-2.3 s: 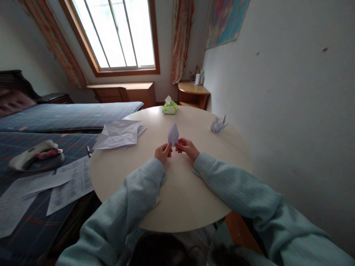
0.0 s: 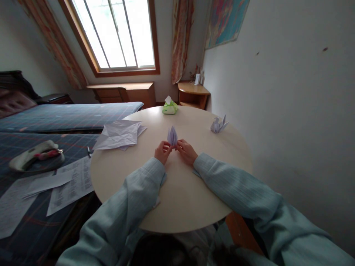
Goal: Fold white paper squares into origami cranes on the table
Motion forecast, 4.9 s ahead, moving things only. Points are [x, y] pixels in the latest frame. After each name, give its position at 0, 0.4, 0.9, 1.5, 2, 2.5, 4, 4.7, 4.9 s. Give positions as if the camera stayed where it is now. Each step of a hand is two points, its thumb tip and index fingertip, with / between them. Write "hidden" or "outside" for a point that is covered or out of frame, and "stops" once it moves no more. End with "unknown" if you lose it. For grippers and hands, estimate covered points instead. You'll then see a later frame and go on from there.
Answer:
white origami crane: [172, 137] [175, 138] [174, 140] [174, 141] [176, 144] stops
right hand: [175, 145]/[175, 150] [175, 144]/[175, 152] [174, 147]/[174, 149] [174, 148]/[174, 149] [175, 145]/[176, 146] [178, 141]/[178, 139] [177, 145]/[174, 145] [176, 145]/[176, 147] [177, 145]/[177, 146]

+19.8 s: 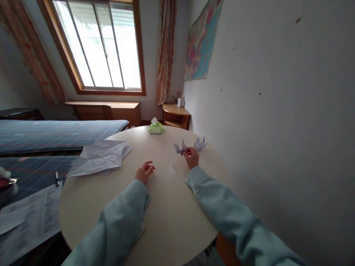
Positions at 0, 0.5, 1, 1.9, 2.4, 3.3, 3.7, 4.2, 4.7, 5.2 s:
white origami crane: [181, 149] [194, 148] [193, 150] stops
creased white paper square: [101, 157] [101, 157] [101, 157] [99, 155] [100, 155] [151, 167] [156, 174] [157, 171] [158, 173] [158, 163]
left hand: [154, 166]/[153, 163] [154, 170]/[157, 166] [130, 166]/[120, 152] [115, 163]/[116, 164] [109, 159]/[110, 160] [167, 181]/[169, 182] [160, 176]/[160, 170] [148, 169]/[144, 160] [144, 167]/[141, 157] [142, 164]/[139, 162]
right hand: [184, 151]/[184, 150] [197, 149]/[198, 148] [199, 150]/[201, 144] [182, 160]/[177, 160] [181, 160]/[177, 160] [178, 158]/[175, 153] [163, 174]/[157, 167] [164, 167]/[165, 158] [165, 170]/[166, 158] [169, 159]/[169, 155]

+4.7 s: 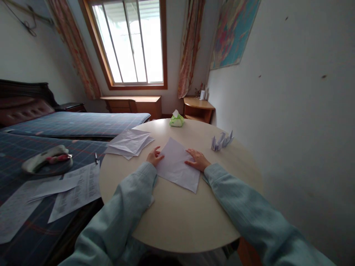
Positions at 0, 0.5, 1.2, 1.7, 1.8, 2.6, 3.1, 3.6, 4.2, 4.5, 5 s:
creased white paper square: [177, 164] [178, 154] [178, 162] [174, 161] [173, 161] [177, 161] [178, 161] [178, 160] [180, 160] stops
left hand: [165, 157]/[162, 148] [163, 154]/[161, 152] [159, 157]/[160, 156] unknown
right hand: [185, 162]/[186, 150] [190, 152]/[190, 148] [191, 157]/[191, 157] [193, 157]/[192, 159] [193, 155]/[192, 160] [190, 158]/[189, 151] [189, 158]/[189, 150] [191, 155]/[191, 149] [178, 163]/[174, 156] [183, 159]/[184, 152] [192, 155]/[193, 149]

